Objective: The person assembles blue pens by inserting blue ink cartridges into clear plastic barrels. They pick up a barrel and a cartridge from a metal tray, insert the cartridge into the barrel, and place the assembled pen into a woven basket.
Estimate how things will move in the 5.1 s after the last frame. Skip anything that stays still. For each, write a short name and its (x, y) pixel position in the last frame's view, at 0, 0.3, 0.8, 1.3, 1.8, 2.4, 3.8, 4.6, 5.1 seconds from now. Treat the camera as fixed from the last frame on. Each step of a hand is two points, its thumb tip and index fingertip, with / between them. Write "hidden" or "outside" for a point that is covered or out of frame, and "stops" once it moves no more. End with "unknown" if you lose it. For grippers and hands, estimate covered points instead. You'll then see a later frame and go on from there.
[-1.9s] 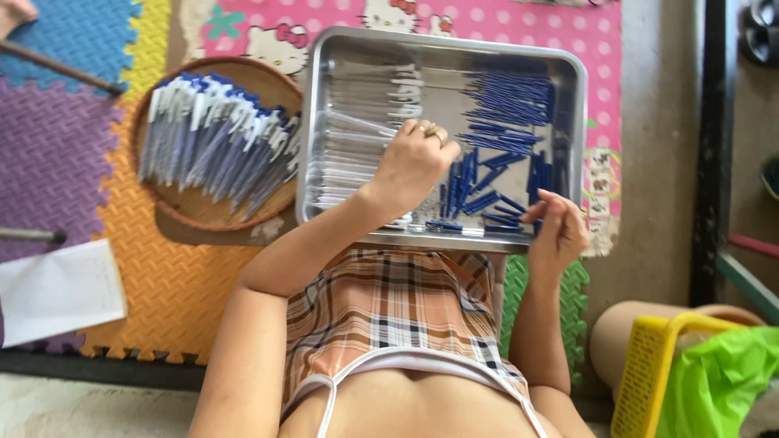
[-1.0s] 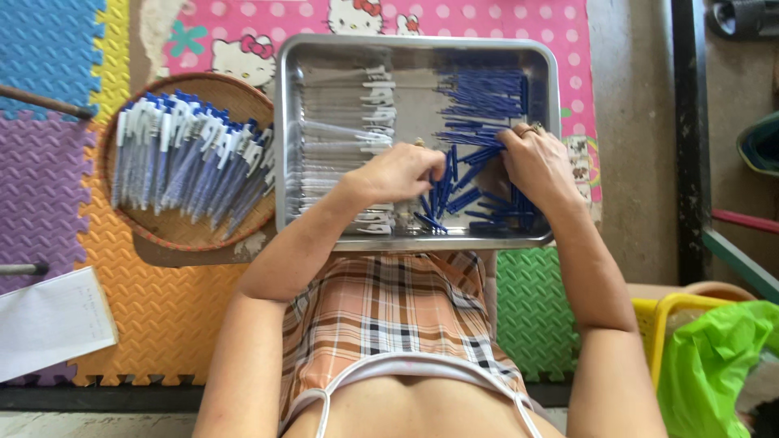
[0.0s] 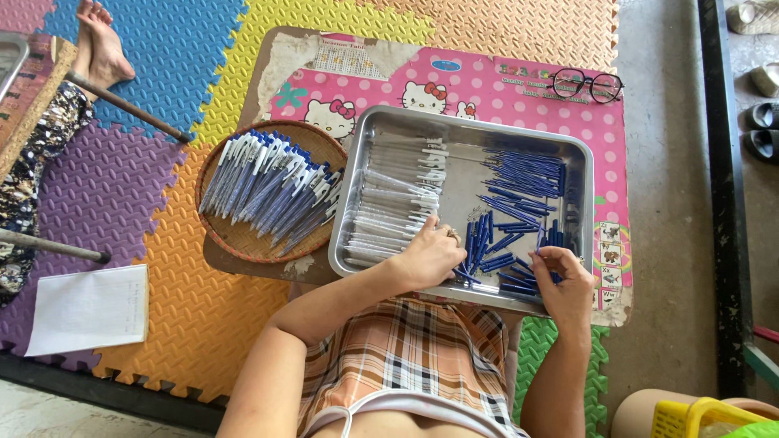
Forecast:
thin blue ink cartridge: (539, 237) (527, 237) (551, 248) (574, 252) (555, 261) (528, 263) (515, 271) hidden hidden
clear pen barrel with white clip: hidden hidden hidden hidden hidden hidden (403, 252) (411, 277) (396, 269)
left hand: (453, 276)/(457, 260) (464, 269)/(465, 258) (462, 237)/(465, 230) (448, 243)/(448, 233) (467, 241)/(471, 238) (474, 250)/(474, 249) (414, 253)/(417, 248) (423, 283)/(434, 280) (398, 257)/(410, 258)
right hand: (536, 259)/(540, 254) (532, 257)/(536, 252) (588, 266)/(587, 266) (610, 273)/(608, 273) (595, 275)/(597, 276) (573, 274)/(577, 273) (553, 275)/(546, 269) (449, 274)/(461, 253) (501, 243)/(498, 229)

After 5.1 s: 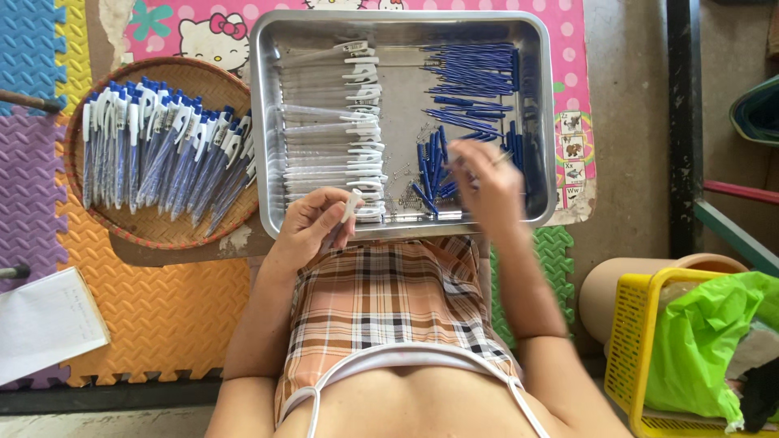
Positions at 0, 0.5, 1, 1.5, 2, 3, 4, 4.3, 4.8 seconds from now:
clear pen barrel with white clip: (341, 220) (343, 199) (395, 206) (399, 219) (407, 223) (415, 214) (401, 221) (402, 222) (359, 218)
blue pen plunger tube: hidden (476, 160) (454, 192) (456, 182) (444, 183) (434, 170) (439, 208) hidden hidden
left hand: (340, 206)/(355, 203) (352, 206)/(354, 186) (412, 218)/(415, 196) (398, 228)/(419, 203) (410, 245)/(427, 207) (406, 264)/(436, 222) (386, 234)/(395, 213) (387, 234)/(397, 217) (363, 234)/(372, 214)
right hand: (455, 161)/(449, 146) (471, 170)/(479, 152) (476, 191)/(477, 176) (472, 181)/(482, 160) (442, 189)/(447, 165) (453, 192)/(442, 149) (448, 192)/(403, 238) (446, 191)/(413, 233) (408, 222)/(412, 161)

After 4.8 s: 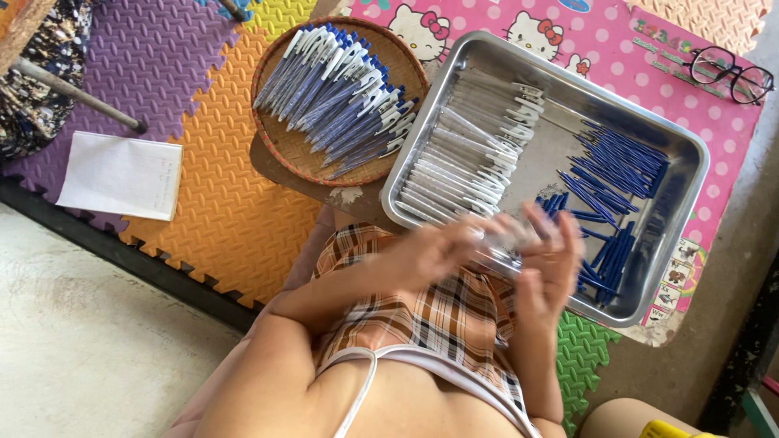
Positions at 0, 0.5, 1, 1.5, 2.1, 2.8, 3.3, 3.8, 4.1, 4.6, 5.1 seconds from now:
clear pen barrel with white clip: (489, 236) (360, 132) hidden hidden hidden hidden hidden hidden hidden hidden hidden
thin blue ink cartridge: hidden hidden hidden hidden hidden hidden (672, 188) (669, 250) (650, 262) (647, 280) (627, 281)
left hand: (481, 251)/(507, 239) (371, 151)/(376, 126) (411, 151)/(419, 138) (493, 239)/(499, 222) (515, 238)/(529, 225) (539, 216)/(563, 211) (559, 218)/(582, 202) (513, 232)/(521, 223) (489, 238)/(496, 231) (557, 233)/(566, 233) (578, 257)/(599, 229)
right hand: (528, 262)/(562, 213) (610, 259)/(631, 236) (625, 269)/(642, 249) (544, 245)/(554, 232) (566, 261)/(575, 246) (635, 181)/(636, 177) (662, 224)/(674, 204) (636, 286)/(664, 252) (621, 296)/(646, 264) (663, 288)/(656, 275) (651, 299)/(648, 290)

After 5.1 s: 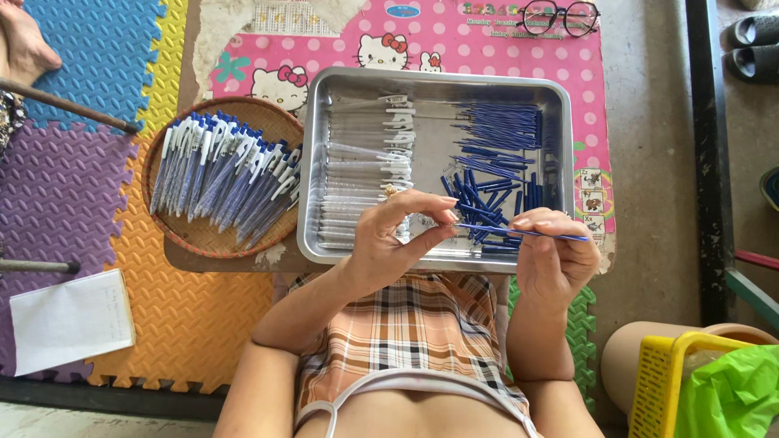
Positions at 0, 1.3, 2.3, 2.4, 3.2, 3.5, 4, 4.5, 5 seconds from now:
thin blue ink cartridge: (521, 232) (511, 236) (474, 223) (473, 223) hidden hidden hidden hidden hidden
clear pen barrel with white clip: hidden (365, 214) (372, 223) (372, 224) (352, 246) (327, 228) (347, 229) (358, 228) (398, 239)
left hand: (456, 232)/(454, 204) (373, 218)/(375, 205) (380, 220)/(381, 213) (380, 222)/(382, 215) (357, 248)/(365, 239) (328, 234)/(338, 221) (347, 231)/(356, 219) (356, 231)/(367, 219) (395, 243)/(408, 230)
right hand: (543, 240)/(542, 232) (526, 236)/(521, 227) (495, 227)/(490, 220) (491, 228)/(487, 220) (425, 213)/(417, 177) (391, 199)/(391, 206) (445, 218)/(436, 204) (482, 200)/(486, 194) (520, 216)/(512, 204)

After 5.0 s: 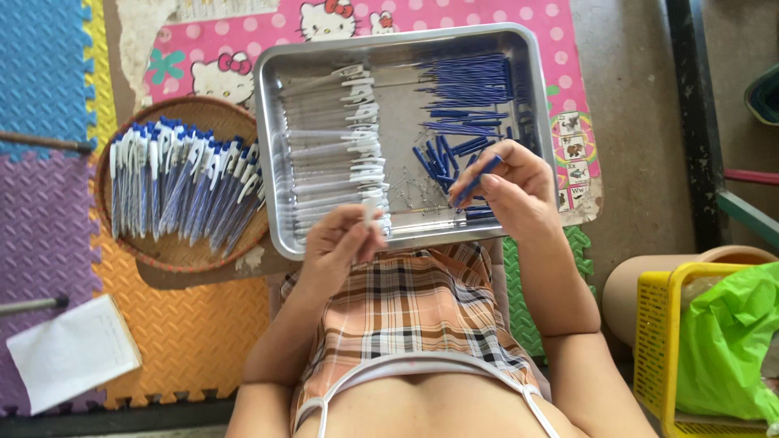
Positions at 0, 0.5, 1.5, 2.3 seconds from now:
clear pen barrel with white clip: (366, 224) (390, 211) (399, 223) (397, 211)
blue pen plunger tube: (477, 180) (433, 208) (446, 171) (417, 170)
left hand: (364, 228)/(376, 212) (408, 228)/(403, 207) (393, 245)/(417, 219) (398, 232)/(417, 211)
right hand: (487, 181)/(478, 168) (438, 211)/(435, 199) (462, 166)/(452, 149) (413, 184)/(401, 185)

